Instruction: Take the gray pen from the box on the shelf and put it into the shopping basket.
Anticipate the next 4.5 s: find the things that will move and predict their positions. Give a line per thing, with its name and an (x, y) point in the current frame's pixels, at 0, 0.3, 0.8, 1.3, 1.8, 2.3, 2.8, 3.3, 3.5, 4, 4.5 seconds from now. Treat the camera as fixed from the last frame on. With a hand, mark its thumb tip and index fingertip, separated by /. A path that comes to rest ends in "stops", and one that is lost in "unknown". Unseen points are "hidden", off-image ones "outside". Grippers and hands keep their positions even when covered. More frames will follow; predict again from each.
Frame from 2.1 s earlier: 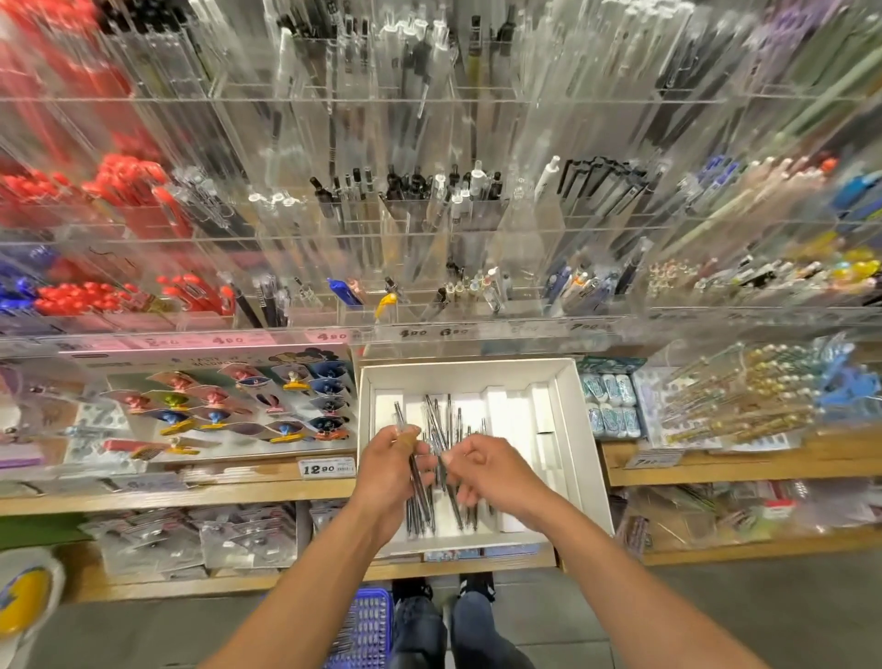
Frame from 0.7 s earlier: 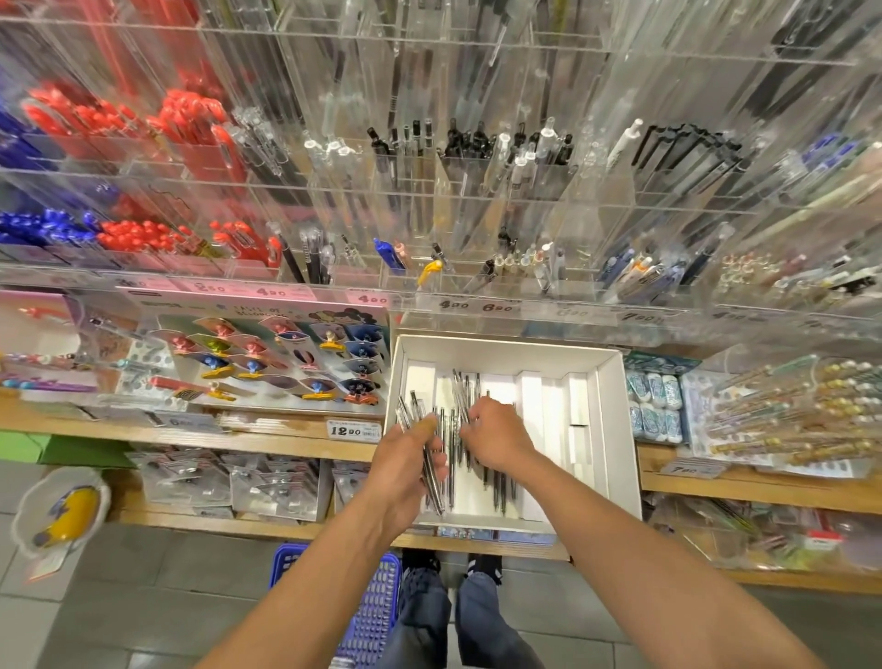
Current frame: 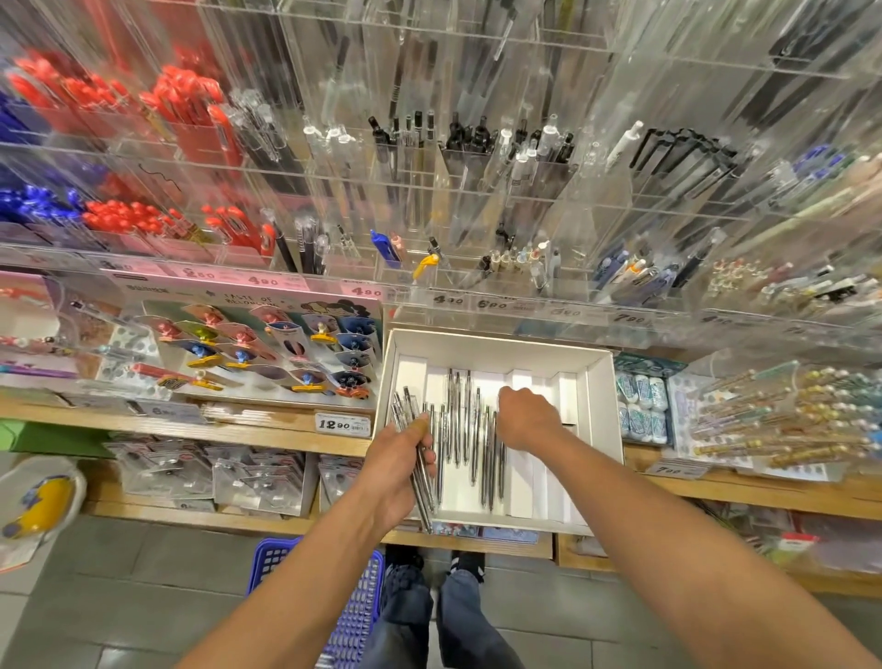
bunch of gray pens: (415, 455) (420, 456) (434, 451) (419, 451) (426, 445) (421, 445) (429, 440) (422, 441) (426, 440) (413, 445) (394, 447)
left hand: (427, 421)/(431, 425) (441, 422)/(437, 424) (461, 414)/(454, 414) (447, 422)/(440, 421) (453, 421)/(448, 421) (444, 424)/(439, 424) (462, 430)/(449, 416) (447, 429)/(439, 423) (455, 413)/(450, 420) (443, 421)/(441, 418) (423, 408)/(424, 414)
right hand: (509, 419)/(506, 405) (511, 415)/(505, 427) (495, 387)/(492, 383) (487, 409)/(495, 411) (482, 378)/(475, 375) (496, 412)/(487, 417) (447, 374)/(447, 373) (476, 420)/(485, 417) (460, 417)/(468, 406) (469, 402)/(477, 396) (443, 420)/(446, 400)

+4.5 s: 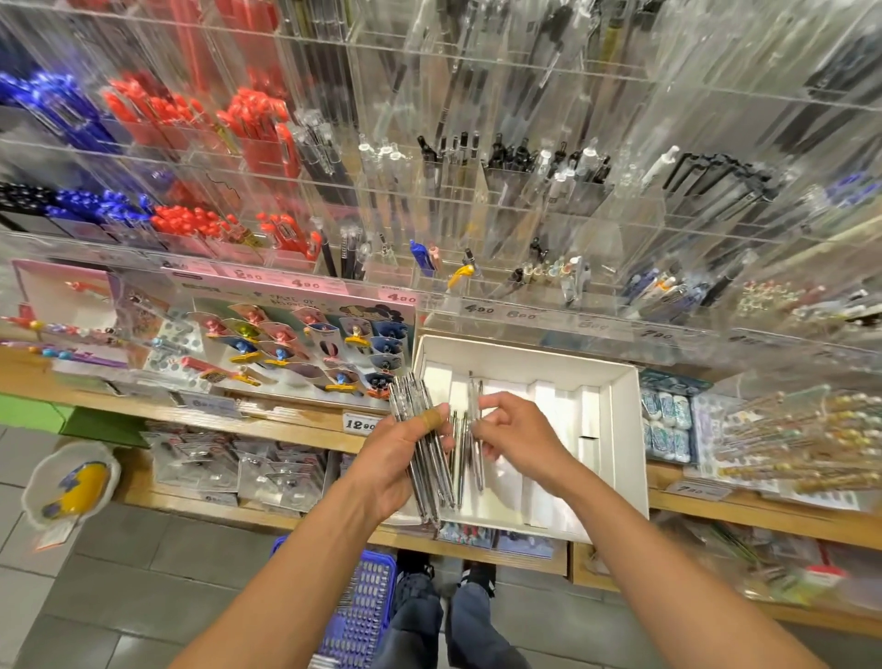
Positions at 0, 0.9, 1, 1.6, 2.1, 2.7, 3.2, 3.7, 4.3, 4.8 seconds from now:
bunch of gray pens: (423, 447) (403, 447) (405, 446) (405, 450) (408, 458) (411, 468) (387, 474) (408, 470) (378, 474) (385, 471)
left hand: (453, 411)/(452, 417) (426, 415)/(430, 417) (430, 411)/(433, 415) (432, 420)/(429, 415) (434, 424)/(434, 424) (442, 434)/(440, 434) (411, 439)/(410, 437) (433, 422)/(449, 429) (405, 444)/(402, 441) (411, 436)/(412, 433)
right hand: (469, 425)/(473, 406) (477, 431)/(490, 429) (469, 425)/(477, 412) (472, 414)/(474, 412) (485, 433)/(496, 424) (424, 456)/(426, 447) (473, 451)/(490, 436) (401, 459)/(408, 453) (458, 455)/(469, 444) (444, 427)/(455, 414)

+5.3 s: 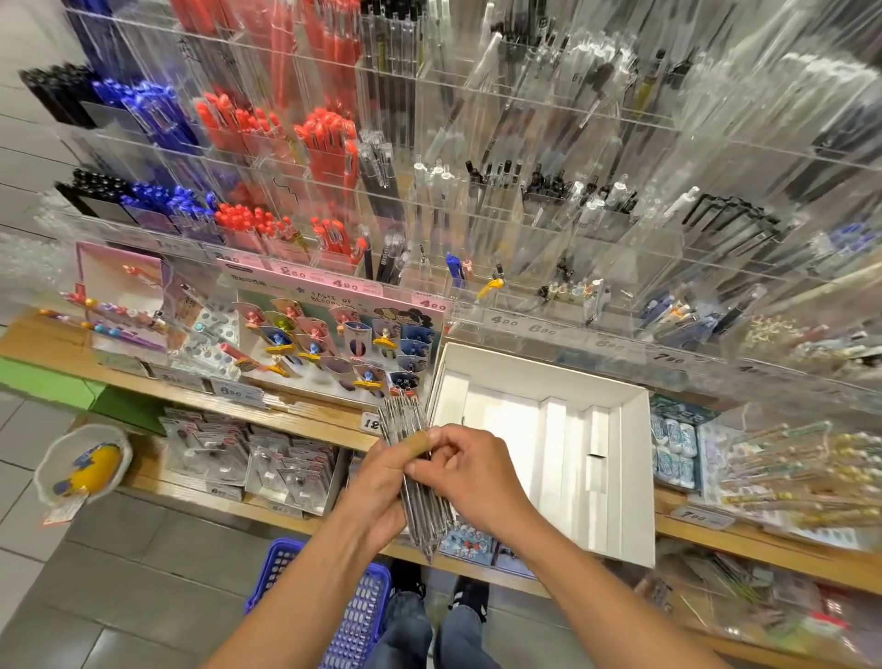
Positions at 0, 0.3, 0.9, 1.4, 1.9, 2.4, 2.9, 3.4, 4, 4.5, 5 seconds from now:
bunch of gray pens: (416, 473) (401, 477) (393, 475) (420, 466) (403, 465) (382, 469) (366, 495) (358, 581) outside outside outside
gray pen: hidden hidden (454, 461) (460, 461) (466, 461) (472, 461) (476, 473) (500, 470) (386, 547) outside (265, 661)
left hand: (445, 437)/(454, 440) (430, 452)/(430, 450) (419, 454)/(423, 450) (445, 424)/(463, 433) (428, 439)/(430, 436) (406, 446)/(409, 443) (386, 466)/(392, 461) (376, 547)/(385, 530) (289, 667)/(307, 639) outside outside
right hand: (406, 467)/(418, 459) (460, 430)/(461, 426) (466, 460)/(476, 455) (423, 449)/(429, 439) (460, 423)/(462, 419) (468, 447)/(480, 440) (493, 460)/(502, 459) (492, 459)/(505, 468) (366, 526)/(363, 542) outside (265, 653)/(254, 657)

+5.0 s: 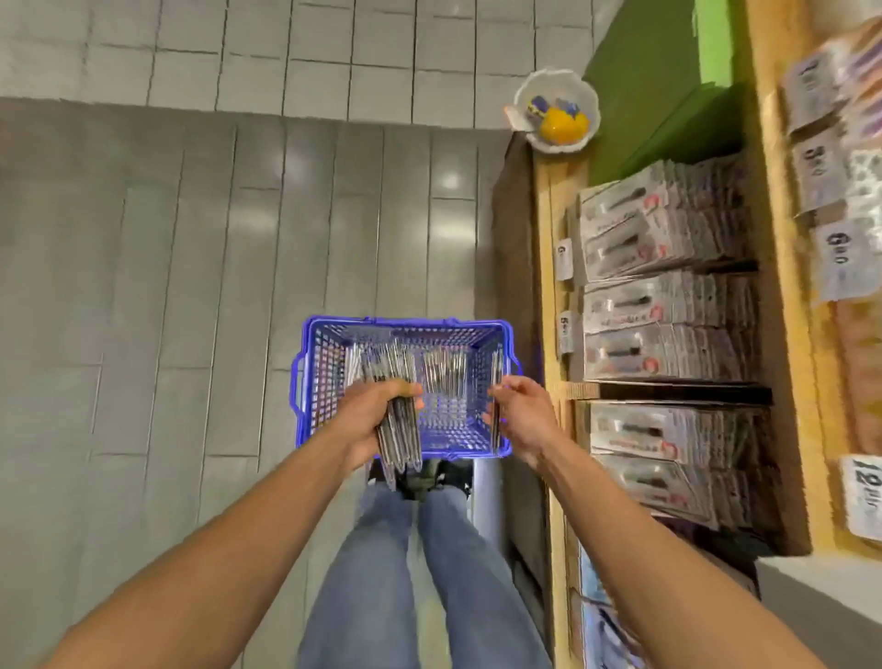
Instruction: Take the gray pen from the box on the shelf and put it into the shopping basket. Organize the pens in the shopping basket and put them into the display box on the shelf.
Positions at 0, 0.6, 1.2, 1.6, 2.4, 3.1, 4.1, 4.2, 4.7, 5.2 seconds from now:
bunch of gray pens: (393, 410) (415, 385) (431, 375) stops
gray pen: (495, 401) (457, 393) (455, 377) hidden hidden hidden hidden hidden hidden hidden
left hand: (418, 394)/(423, 393) (427, 375)/(401, 366) (435, 371)/(410, 359) (431, 377)/(405, 362) (397, 384)/(401, 378) (311, 382)/(303, 384) (69, 405)/(75, 420) outside/(11, 440) outside outside
right hand: (494, 395)/(495, 388) (458, 383)/(459, 379) (455, 383)/(459, 372) (457, 385)/(466, 375) (473, 382)/(475, 376) (495, 398)/(510, 399) (467, 308)/(484, 305) (451, 283)/(469, 280) (281, 204)/(333, 200) outside

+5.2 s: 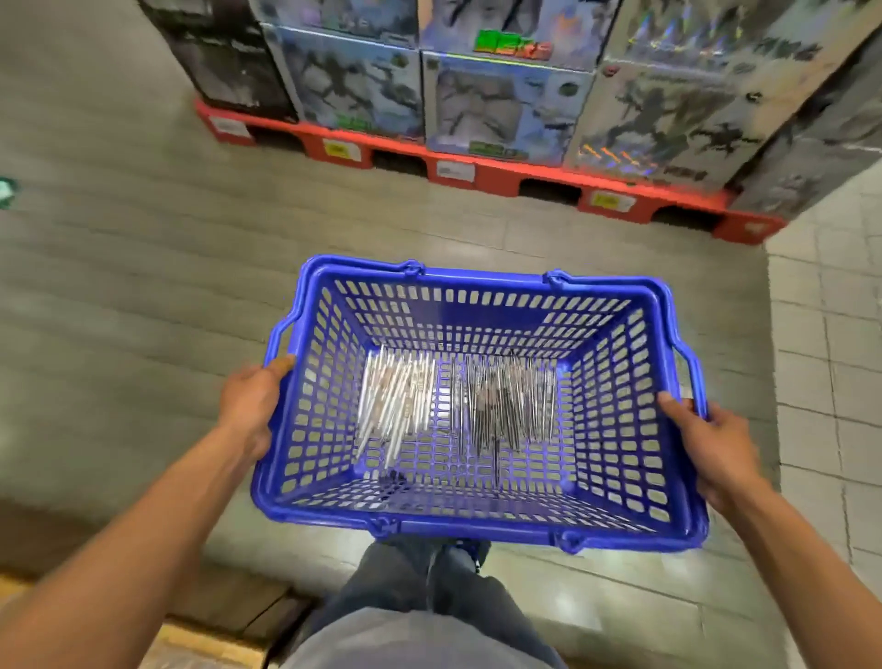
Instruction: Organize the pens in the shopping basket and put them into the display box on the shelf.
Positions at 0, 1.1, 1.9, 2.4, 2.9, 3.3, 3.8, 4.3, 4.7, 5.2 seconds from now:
left hand: (300, 358)/(302, 374) outside outside outside outside outside outside outside outside outside
right hand: (654, 400)/(657, 416) (57, 202)/(88, 210) outside outside outside outside outside outside outside outside

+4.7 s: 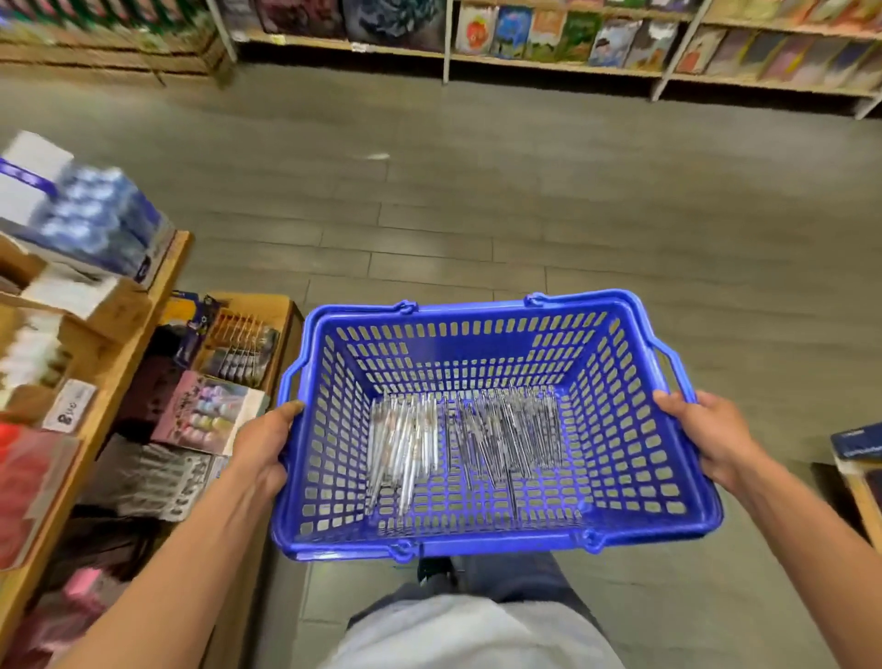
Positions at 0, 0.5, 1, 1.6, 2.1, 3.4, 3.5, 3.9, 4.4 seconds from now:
gray pen: hidden hidden hidden hidden hidden hidden hidden (362, 416) (335, 448)
left hand: (306, 404)/(312, 413) (283, 350)/(295, 354) (293, 429)/(303, 428) (326, 505)/(332, 503) (316, 506)/(322, 501) (327, 448)/(325, 442) (329, 447)/(327, 441) (332, 449)/(329, 445) (323, 451)/(327, 446)
right hand: (653, 398)/(653, 407) (489, 210)/(494, 219) (372, 234)/(382, 236) (348, 335)/(353, 334) (343, 346)/(347, 345) (349, 399)/(350, 398) (350, 407)/(353, 406) (350, 418)/(356, 412) (319, 446)/(321, 441)

